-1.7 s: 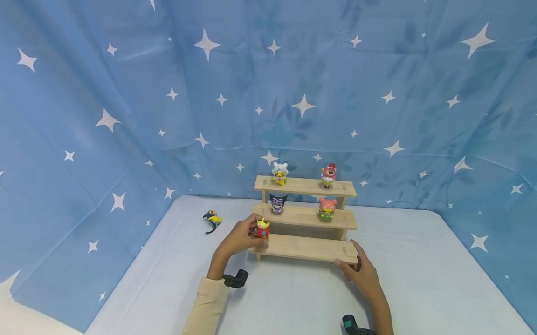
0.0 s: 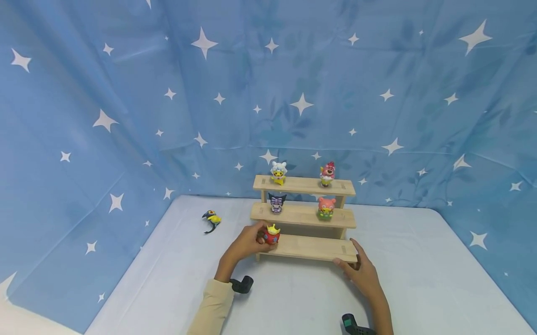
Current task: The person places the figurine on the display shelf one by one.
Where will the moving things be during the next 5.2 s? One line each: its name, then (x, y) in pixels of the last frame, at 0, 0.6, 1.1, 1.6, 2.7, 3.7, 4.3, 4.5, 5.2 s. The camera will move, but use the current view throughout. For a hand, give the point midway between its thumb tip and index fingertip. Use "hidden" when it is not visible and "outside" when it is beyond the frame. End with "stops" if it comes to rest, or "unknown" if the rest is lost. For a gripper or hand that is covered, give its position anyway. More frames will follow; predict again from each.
left hand: (278, 239) (277, 241) (278, 242) (278, 241) (276, 242) (219, 225) (223, 221) (223, 222) (217, 226)

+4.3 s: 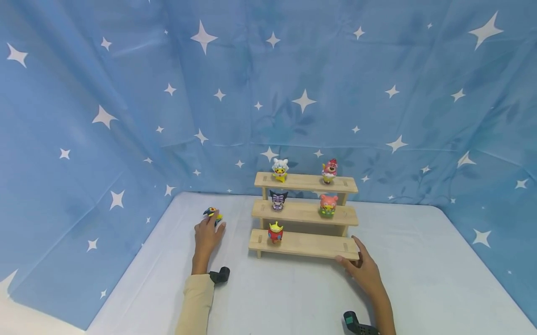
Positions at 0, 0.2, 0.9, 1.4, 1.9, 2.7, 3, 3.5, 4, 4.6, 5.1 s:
yellow Pikachu figurine with dark hood: (213, 214) (214, 215) (217, 219) (216, 220) (214, 217) (220, 207) (221, 205) (234, 200) (270, 216) (317, 254) (325, 245)
left hand: (224, 218) (224, 219) (218, 223) (213, 222) (211, 216) (222, 209) (222, 207) (235, 204) (273, 220) (319, 258) (330, 250)

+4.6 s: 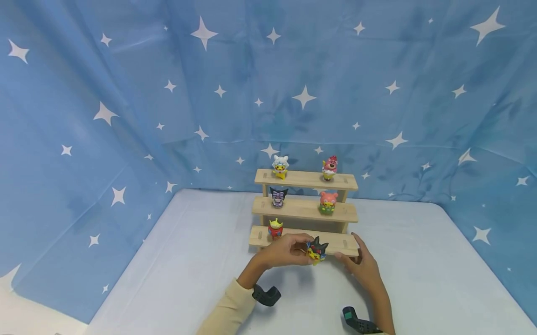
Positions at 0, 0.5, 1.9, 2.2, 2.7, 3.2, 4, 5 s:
yellow Pikachu figurine with dark hood: (316, 250) (325, 242) (328, 236) stops
left hand: (319, 255) (330, 247) (331, 240) stops

